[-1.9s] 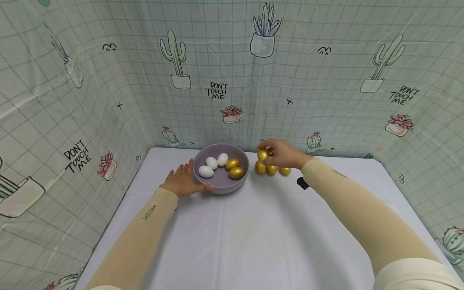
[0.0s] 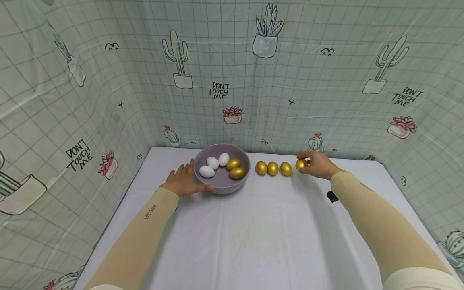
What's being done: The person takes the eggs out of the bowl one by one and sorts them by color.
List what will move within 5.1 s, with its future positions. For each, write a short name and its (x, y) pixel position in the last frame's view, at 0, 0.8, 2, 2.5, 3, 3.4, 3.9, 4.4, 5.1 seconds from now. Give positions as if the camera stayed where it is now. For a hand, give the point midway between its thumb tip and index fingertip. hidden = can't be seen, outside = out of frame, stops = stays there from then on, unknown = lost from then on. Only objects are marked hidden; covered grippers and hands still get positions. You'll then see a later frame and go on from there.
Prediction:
right hand: (299, 164) (297, 167) (295, 168) (298, 164) (289, 151) (271, 149) (246, 154) (231, 165) (232, 170)

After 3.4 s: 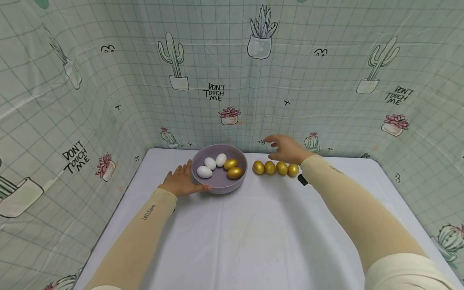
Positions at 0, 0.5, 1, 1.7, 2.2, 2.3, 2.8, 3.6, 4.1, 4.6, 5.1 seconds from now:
gold egg: (234, 173) (234, 173) (234, 173) (230, 172) (228, 176) (227, 175) (226, 177) (225, 178) (224, 176) (223, 171) (231, 163)
right hand: (268, 149) (243, 154) (228, 165) (229, 170) (229, 174) (228, 174) (226, 175) (225, 176) (224, 175) (224, 171) (233, 162)

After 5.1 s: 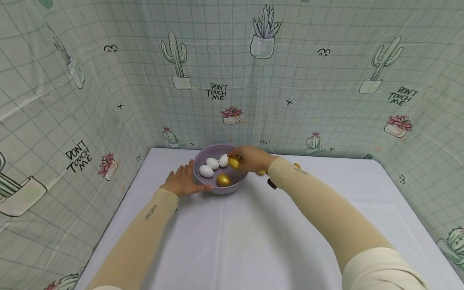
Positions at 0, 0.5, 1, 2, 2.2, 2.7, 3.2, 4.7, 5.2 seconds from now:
gold egg: (233, 163) (251, 155) (271, 152) (301, 159) (304, 162) (306, 164) (305, 168) (304, 171) (310, 171)
right hand: (235, 162) (252, 154) (272, 153) (301, 160) (303, 161) (306, 164) (306, 167) (306, 169) (303, 160)

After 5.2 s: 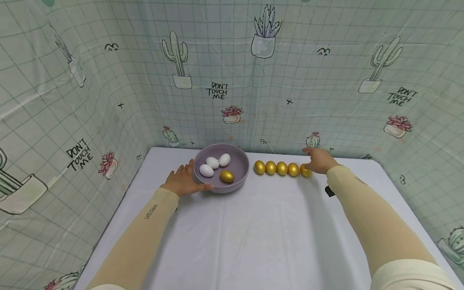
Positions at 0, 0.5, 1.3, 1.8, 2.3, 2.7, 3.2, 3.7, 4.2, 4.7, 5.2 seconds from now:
gold egg: (227, 176) (227, 176) (227, 176) (227, 176) (228, 173) (226, 175) (227, 175) (226, 174) (226, 173) (227, 167) (240, 159)
right hand: (303, 159) (290, 151) (245, 156) (227, 166) (228, 170) (228, 172) (227, 173) (226, 172) (227, 172) (227, 168) (239, 159)

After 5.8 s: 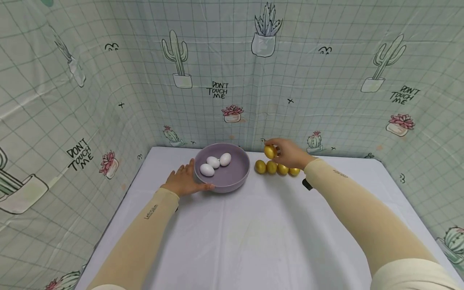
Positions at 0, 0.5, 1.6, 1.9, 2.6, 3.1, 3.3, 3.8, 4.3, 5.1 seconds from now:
gold egg: (270, 151) (293, 154) (323, 165) (320, 168) (315, 170) stops
right hand: (270, 151) (294, 155) (322, 165) (320, 166) (314, 168) (314, 169) (314, 168) (316, 166) (311, 159) (264, 152)

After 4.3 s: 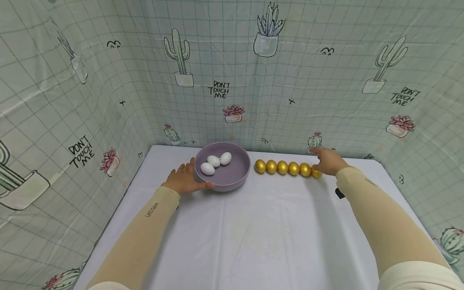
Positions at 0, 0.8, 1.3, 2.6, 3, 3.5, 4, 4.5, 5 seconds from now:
white egg: (207, 168) (207, 168) (207, 168) (207, 169) (207, 173) (208, 175) (209, 176) (212, 172) (227, 159)
right hand: (311, 159) (265, 152) (243, 155) (213, 170) (208, 174) (208, 175) (209, 177) (213, 172) (227, 159)

